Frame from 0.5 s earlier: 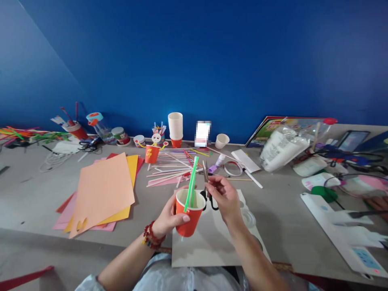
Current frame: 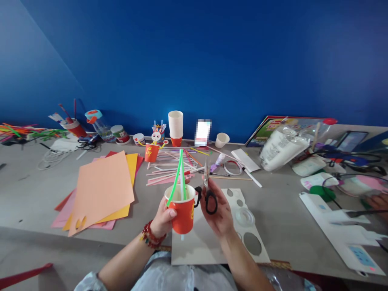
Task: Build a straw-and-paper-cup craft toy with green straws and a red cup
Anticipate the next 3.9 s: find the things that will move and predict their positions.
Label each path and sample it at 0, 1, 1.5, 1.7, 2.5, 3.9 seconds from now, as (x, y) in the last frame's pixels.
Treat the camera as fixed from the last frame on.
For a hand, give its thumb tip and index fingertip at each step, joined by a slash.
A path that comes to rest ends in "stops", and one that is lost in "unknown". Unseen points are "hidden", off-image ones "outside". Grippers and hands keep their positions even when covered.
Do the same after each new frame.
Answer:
red paper cup with gold print: (182, 213) (181, 203) (181, 203) (178, 205) (180, 191) (179, 192)
black-handled scissors: (206, 188) (212, 220) (210, 210) (214, 221) (208, 203) (209, 200)
bent green straws in a white straw: (179, 173) (178, 172) (181, 172) (187, 175) (174, 170) (174, 173)
left hand: (176, 210)/(187, 186) (182, 192)/(181, 182) (181, 192)/(181, 179) (183, 191)/(185, 186) (186, 200)/(169, 177) (185, 199)/(173, 178)
right hand: (211, 199)/(208, 181) (202, 212)/(197, 207) (199, 206)/(192, 202) (200, 209)/(188, 207) (201, 193)/(198, 195) (200, 192)/(196, 198)

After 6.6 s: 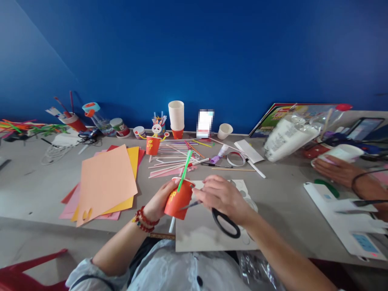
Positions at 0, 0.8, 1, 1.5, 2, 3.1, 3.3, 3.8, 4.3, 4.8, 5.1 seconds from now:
red paper cup with gold print: (179, 200) (178, 185) (178, 185) (179, 200) (182, 197) (186, 190) (185, 190) (178, 190) (180, 192) (182, 187) (181, 191)
black-handled scissors: (216, 213) (215, 195) (214, 193) (220, 207) (224, 191) (220, 192) (219, 194) (226, 197) (226, 202) (219, 185) (220, 187)
bent green straws in a white straw: (186, 168) (175, 209) (180, 211) (176, 165) (177, 165) (165, 165) (164, 166) (180, 157) (184, 159) (167, 161) (172, 156)
left hand: (180, 177)/(188, 180) (189, 198)/(173, 167) (188, 197)/(172, 169) (178, 181)/(188, 177) (185, 191)/(181, 170) (172, 183)/(187, 171) (179, 197)/(187, 172) (167, 177)/(187, 177) (172, 177)/(190, 179) (187, 202)/(179, 175) (180, 191)/(184, 179)
right hand: (202, 197)/(193, 197) (209, 181)/(204, 187) (207, 179)/(203, 185) (202, 195)/(190, 195) (207, 187)/(199, 189) (213, 187)/(205, 188) (210, 189)/(203, 188) (212, 191)/(206, 185) (209, 193)/(200, 188) (209, 179)/(204, 182) (209, 183)/(203, 182)

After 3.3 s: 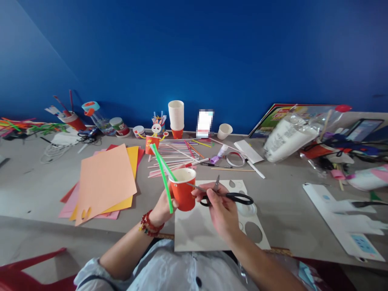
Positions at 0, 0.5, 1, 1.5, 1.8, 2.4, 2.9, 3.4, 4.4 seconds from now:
black-handled scissors: (218, 194) (225, 197) (225, 202) (218, 185) (219, 187) (219, 212) (213, 180) (215, 209) (217, 195)
bent green straws in a white straw: (163, 166) (179, 156) (183, 158) (166, 160) (171, 156) (193, 168) (168, 157) (197, 173) (184, 161)
left hand: (179, 197)/(186, 172) (166, 177)/(186, 177) (172, 177)/(190, 178) (186, 201)/(178, 174) (179, 190)/(184, 178) (178, 176)/(191, 187) (178, 185)/(181, 177) (178, 175)/(191, 190) (172, 173)/(190, 181)
right hand: (209, 189)/(202, 188) (211, 191)/(205, 185) (208, 193)/(199, 188) (208, 179)/(203, 182) (208, 182)/(203, 182) (203, 198)/(193, 195) (204, 176)/(198, 178) (202, 195)/(193, 196) (201, 189)/(192, 186)

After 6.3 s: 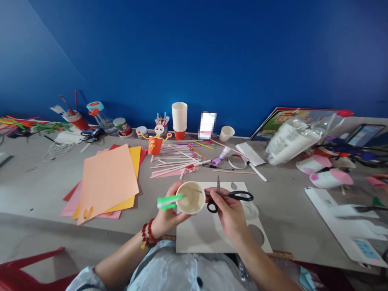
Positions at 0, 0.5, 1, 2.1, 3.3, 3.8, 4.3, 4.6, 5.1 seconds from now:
red paper cup with gold print: (190, 198) (193, 200) (189, 199) (188, 190) (188, 199) (185, 204) (188, 201) (188, 194) (188, 203)
black-handled scissors: (221, 196) (222, 200) (221, 201) (221, 197) (225, 203) (226, 210) (223, 202) (222, 200) (225, 204)
bent green straws in a white straw: (170, 200) (179, 209) (174, 178) (175, 170) (180, 167) (187, 169) (179, 170) (172, 173) (176, 170)
left hand: (192, 212)/(184, 184) (195, 215)/(188, 188) (191, 206)/(190, 189) (193, 201)/(186, 178) (188, 197)/(190, 183) (185, 191)/(193, 192) (188, 200)/(189, 185) (192, 207)/(186, 183) (188, 198)/(190, 186)
right hand: (212, 192)/(207, 191) (213, 195)/(208, 194) (210, 197)/(206, 193) (209, 194)/(205, 188) (211, 199)/(204, 197) (213, 205)/(204, 203) (212, 199)/(204, 196) (211, 197)/(205, 193) (211, 198)/(204, 196)

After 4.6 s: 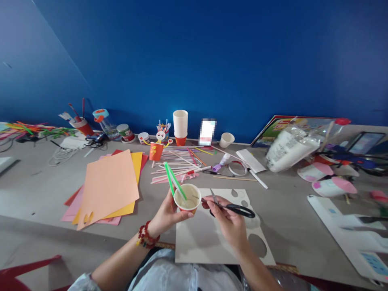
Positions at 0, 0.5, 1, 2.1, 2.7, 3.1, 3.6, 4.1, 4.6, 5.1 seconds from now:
red paper cup with gold print: (187, 200) (188, 209) (187, 211) (191, 201) (187, 212) (189, 198) (184, 197) (183, 197) (184, 199) (197, 204)
black-handled scissors: (221, 207) (224, 210) (227, 209) (214, 197) (227, 215) (221, 194) (241, 189) (263, 200) (271, 202) (271, 202)
bent green straws in a white straw: (172, 179) (176, 176) (186, 178) (186, 236) (184, 177) (168, 207) (166, 172) (177, 167) (175, 166) (188, 180)
left hand: (192, 214)/(186, 189) (188, 204)/(190, 192) (183, 193)/(197, 203) (189, 208)/(191, 193) (185, 198)/(194, 195) (194, 210)/(186, 185) (182, 195)/(183, 180) (175, 183)/(190, 186) (177, 191)/(189, 185) (196, 220)/(197, 190)
right hand: (211, 203)/(205, 199) (210, 205)/(203, 203) (211, 205)/(203, 204) (208, 194)/(206, 194) (210, 207)/(202, 208) (209, 193)/(206, 195) (226, 188)/(222, 186) (267, 198)/(252, 190) (275, 198)/(259, 187) (228, 193)/(222, 188)

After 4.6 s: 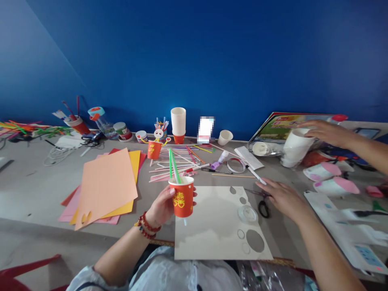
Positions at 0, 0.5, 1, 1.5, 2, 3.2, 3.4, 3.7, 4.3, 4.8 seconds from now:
red paper cup with gold print: (182, 197) (195, 203) (195, 203) (199, 211) (196, 206) (187, 201) stops
bent green straws in a white straw: (173, 165) (186, 179) (206, 182) (208, 183) (217, 188) (213, 186) (212, 188) (213, 186) (217, 181) (227, 173)
left hand: (176, 190)/(187, 184) (195, 218)/(196, 188) (203, 217)/(195, 184) (199, 236)/(200, 193) (198, 231)/(191, 187) (192, 224)/(185, 186) (191, 225)/(183, 185) (191, 223)/(184, 185) (195, 216)/(188, 184) (196, 218)/(188, 181)
right hand: (273, 195)/(257, 184) (227, 190)/(221, 186) (197, 185)/(194, 186) (205, 187)/(200, 180) (211, 191)/(208, 192) (198, 194)/(189, 194) (196, 195)/(189, 197) (194, 197)/(187, 201) stops

